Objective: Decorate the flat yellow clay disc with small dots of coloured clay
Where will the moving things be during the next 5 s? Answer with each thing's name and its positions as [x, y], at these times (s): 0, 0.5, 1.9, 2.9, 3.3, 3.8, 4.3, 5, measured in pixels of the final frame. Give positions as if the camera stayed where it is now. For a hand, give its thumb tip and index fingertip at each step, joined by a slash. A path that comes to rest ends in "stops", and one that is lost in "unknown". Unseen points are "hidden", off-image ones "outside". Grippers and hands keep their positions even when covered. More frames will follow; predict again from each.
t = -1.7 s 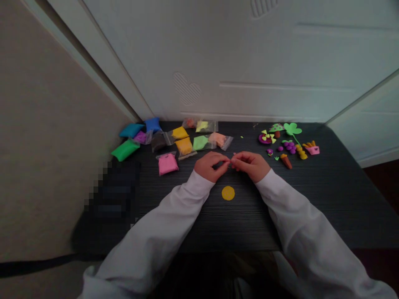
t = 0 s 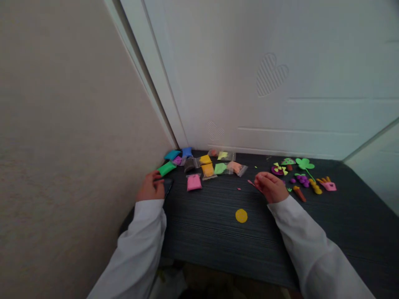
left hand: [163, 183]/[162, 172] [194, 178]/[195, 170] [241, 190]/[241, 182] [237, 187]/[240, 181] stops
right hand: [258, 177]/[257, 177] [256, 178]/[255, 178] [244, 190]/[241, 187] [247, 195]/[248, 190] [247, 195]/[249, 191] [248, 191]/[248, 188] [251, 188]/[249, 183] [249, 189]/[249, 185]

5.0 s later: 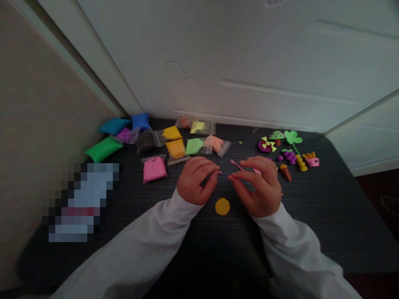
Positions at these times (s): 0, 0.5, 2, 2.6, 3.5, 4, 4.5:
left hand: [215, 175]/[220, 169] [213, 175]/[218, 169] [212, 174]/[217, 168] [213, 173]/[217, 167] [219, 175]/[223, 170] [217, 171]/[217, 157] [222, 174]/[219, 161]
right hand: [234, 180]/[236, 176] [232, 178]/[232, 175] [232, 180]/[229, 173] [235, 177]/[232, 170] [240, 171]/[237, 163] [240, 169]/[237, 162] [237, 173]/[235, 166]

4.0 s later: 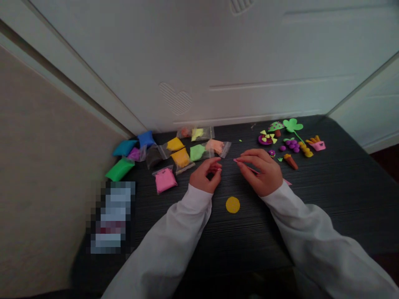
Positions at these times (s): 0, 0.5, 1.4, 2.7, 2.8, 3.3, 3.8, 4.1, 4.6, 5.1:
small piece of pink clay: [220, 169] [225, 174] [224, 172] [222, 173] [222, 172] [223, 173] [230, 177] [233, 179] [225, 168] [229, 173]
left hand: [222, 172]/[220, 159] [227, 174]/[222, 161] [225, 174]/[223, 163] [227, 174]/[225, 168] [226, 175]/[225, 168] [225, 175]/[226, 168] [228, 175]/[226, 176] [231, 178]/[222, 182] [224, 171]/[226, 168] [228, 173]/[223, 175]
right hand: [241, 166]/[237, 160] [240, 170]/[237, 164] [237, 173]/[236, 167] [245, 199]/[241, 190] [246, 200]/[240, 190] [250, 198]/[244, 192] [249, 199]/[243, 190] [250, 199]/[243, 189] [251, 198]/[244, 188] [247, 196]/[241, 190]

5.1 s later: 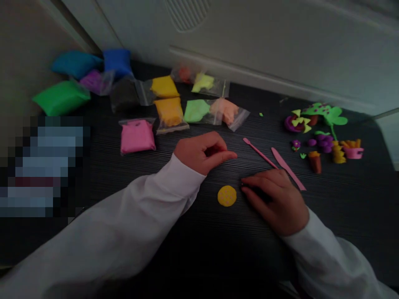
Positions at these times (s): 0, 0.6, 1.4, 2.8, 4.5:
small piece of pink clay: [236, 156] [235, 158] [236, 164] [226, 161] [231, 154]
left hand: [236, 156]/[226, 155] [239, 157]/[223, 160] [237, 165]/[230, 162] [228, 163]/[226, 161] [225, 162]/[232, 156]
right hand: [248, 192]/[243, 182] [251, 187]/[245, 184] [280, 148]/[274, 148] [261, 191]/[256, 181] unknown

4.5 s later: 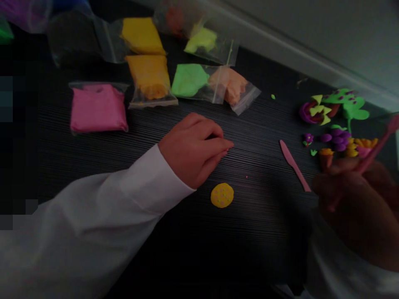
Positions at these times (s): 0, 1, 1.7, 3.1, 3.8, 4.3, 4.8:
long pink sculpting stick: hidden [297, 188] [292, 192] [318, 191] [326, 192] [327, 187] [325, 189]
small piece of pink clay: [232, 145] [228, 151] [228, 152] [227, 149] [226, 156] stops
left hand: [223, 155]/[232, 148] [222, 156]/[225, 152] [223, 155]/[225, 153] [228, 159]/[230, 147] [227, 157]/[229, 149] [224, 154]/[237, 144] [224, 155]/[241, 143]

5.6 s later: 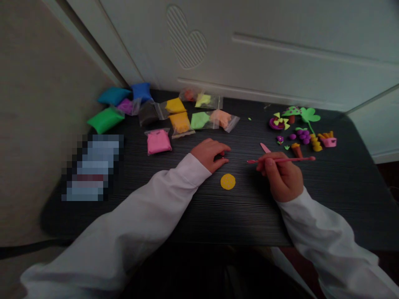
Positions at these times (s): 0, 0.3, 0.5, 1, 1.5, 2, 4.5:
long pink sculpting stick: [281, 160] [282, 161] [283, 161] [293, 170] [289, 175] [288, 175] hidden
small piece of pink clay: [223, 156] [227, 156] [229, 156] [237, 155] [239, 158] [239, 159] [244, 168]
left hand: [228, 161]/[230, 151] [230, 162]/[230, 152] [230, 160]/[230, 153] [235, 159]/[238, 153] [237, 162]/[240, 157] [238, 163]/[241, 159] [242, 170]/[245, 172]
right hand: [268, 162]/[259, 161] [268, 162]/[259, 160] [269, 163]/[260, 161] [271, 167]/[261, 162] [266, 172]/[259, 165] [264, 173]/[256, 165] unknown

